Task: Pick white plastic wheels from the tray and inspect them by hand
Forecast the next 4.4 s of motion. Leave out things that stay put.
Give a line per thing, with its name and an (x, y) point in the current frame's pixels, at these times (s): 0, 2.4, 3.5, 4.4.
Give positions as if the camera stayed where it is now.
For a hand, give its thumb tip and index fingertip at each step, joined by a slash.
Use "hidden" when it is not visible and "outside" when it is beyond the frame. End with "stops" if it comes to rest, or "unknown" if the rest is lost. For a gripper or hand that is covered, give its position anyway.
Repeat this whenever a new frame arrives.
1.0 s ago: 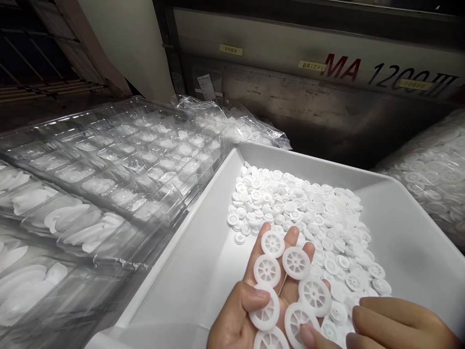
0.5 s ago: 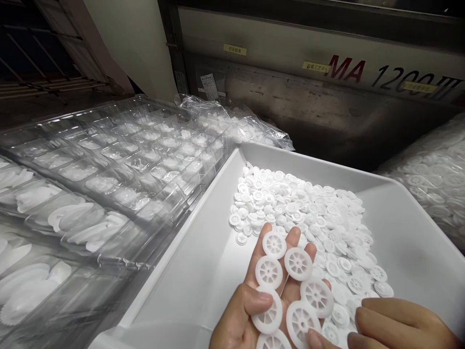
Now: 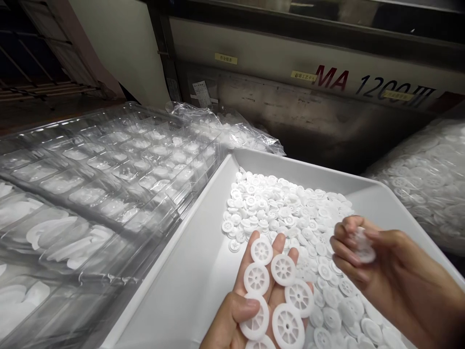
handful of white plastic wheels: (275, 294) hidden (344, 339) (335, 342)

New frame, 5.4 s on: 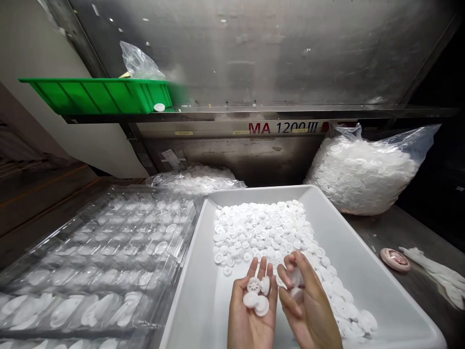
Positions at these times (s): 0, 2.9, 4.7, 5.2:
left hand: (255, 275)/(254, 261) (239, 282)/(255, 257) (137, 242)/(145, 235) (152, 271)/(155, 260)
right hand: (299, 254)/(286, 266) (271, 303)/(270, 290) unknown

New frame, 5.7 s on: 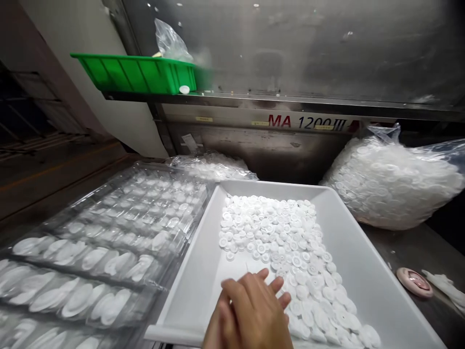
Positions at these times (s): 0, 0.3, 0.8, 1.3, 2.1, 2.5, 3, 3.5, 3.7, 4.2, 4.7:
handful of white plastic wheels: hidden (238, 292) (246, 291) (245, 291) (245, 293) (243, 292) (244, 291) (246, 293) (246, 296) stops
white spoked plastic wheel: hidden hidden hidden hidden hidden hidden hidden (280, 287) (266, 280) stops
left hand: (239, 283)/(252, 270) (240, 271)/(246, 260) (236, 270)/(249, 258) (235, 271)/(248, 260) (237, 269)/(253, 260) (237, 272)/(249, 258) (247, 276)/(249, 257) (250, 278)/(252, 259) (254, 278)/(253, 262) (257, 280)/(256, 262) (258, 281)/(257, 263)
right hand: (231, 304)/(221, 292) (236, 310)/(239, 264) (258, 288)/(255, 291) (248, 310)/(242, 302) (281, 296)/(272, 290) (288, 327)/(292, 322) (284, 331)/(276, 329) (284, 302)/(280, 298) (268, 294)/(267, 287) (266, 294)/(265, 273) (267, 297)/(265, 275)

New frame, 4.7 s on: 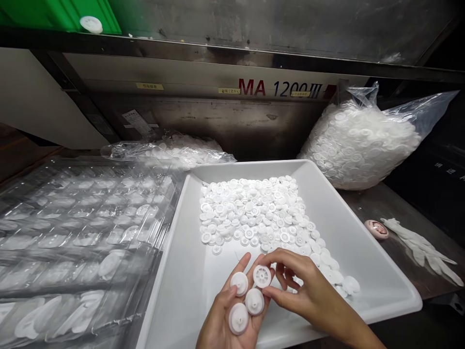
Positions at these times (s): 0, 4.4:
handful of white plastic wheels: (243, 302) (267, 332)
left hand: (252, 284)/(247, 259) (260, 311)/(226, 270)
right hand: (264, 295)/(259, 274) (281, 316)/(250, 247)

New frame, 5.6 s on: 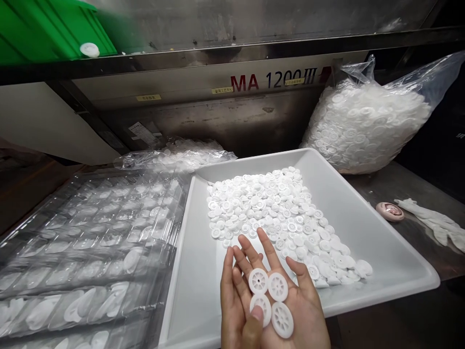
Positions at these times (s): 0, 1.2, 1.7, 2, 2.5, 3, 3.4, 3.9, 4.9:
left hand: (256, 292)/(230, 251) (260, 291)/(229, 247) (258, 299)/(231, 247) (262, 298)/(233, 249) (262, 299)/(232, 249) (249, 288)/(230, 250) (246, 292)/(235, 255) (243, 303)/(231, 260) (280, 299)/(261, 259)
right hand: (290, 253)/(263, 232) (289, 281)/(268, 229) (290, 309)/(268, 228) (295, 317)/(268, 229) (296, 320)/(266, 229) (294, 308)/(272, 233) (296, 304)/(267, 232) (292, 279)/(268, 231) (291, 257)/(268, 235)

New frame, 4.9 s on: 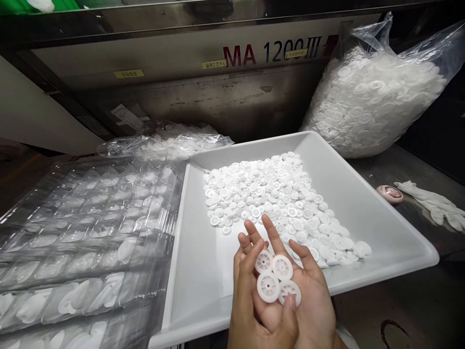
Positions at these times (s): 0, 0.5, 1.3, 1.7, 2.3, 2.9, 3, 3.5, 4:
handful of white plastic wheels: (276, 278) (276, 276) (276, 278) (273, 279) (272, 284) (276, 309) (278, 312) (281, 329) (281, 326)
left hand: (282, 283)/(262, 245) (277, 279)/(260, 242) (283, 286)/(260, 242) (267, 275)/(247, 243) (228, 275)/(227, 243) (250, 318)/(231, 257) (258, 329)/(231, 259) (220, 326)/(223, 273) (270, 344)/(231, 273)
right hand: (293, 242)/(268, 220) (295, 243)/(273, 220) (288, 243)/(268, 222) (286, 242)/(265, 222) (286, 244)/(259, 221) (293, 256)/(264, 232) (295, 258)/(265, 234) (301, 269)/(267, 243) (301, 268)/(266, 241)

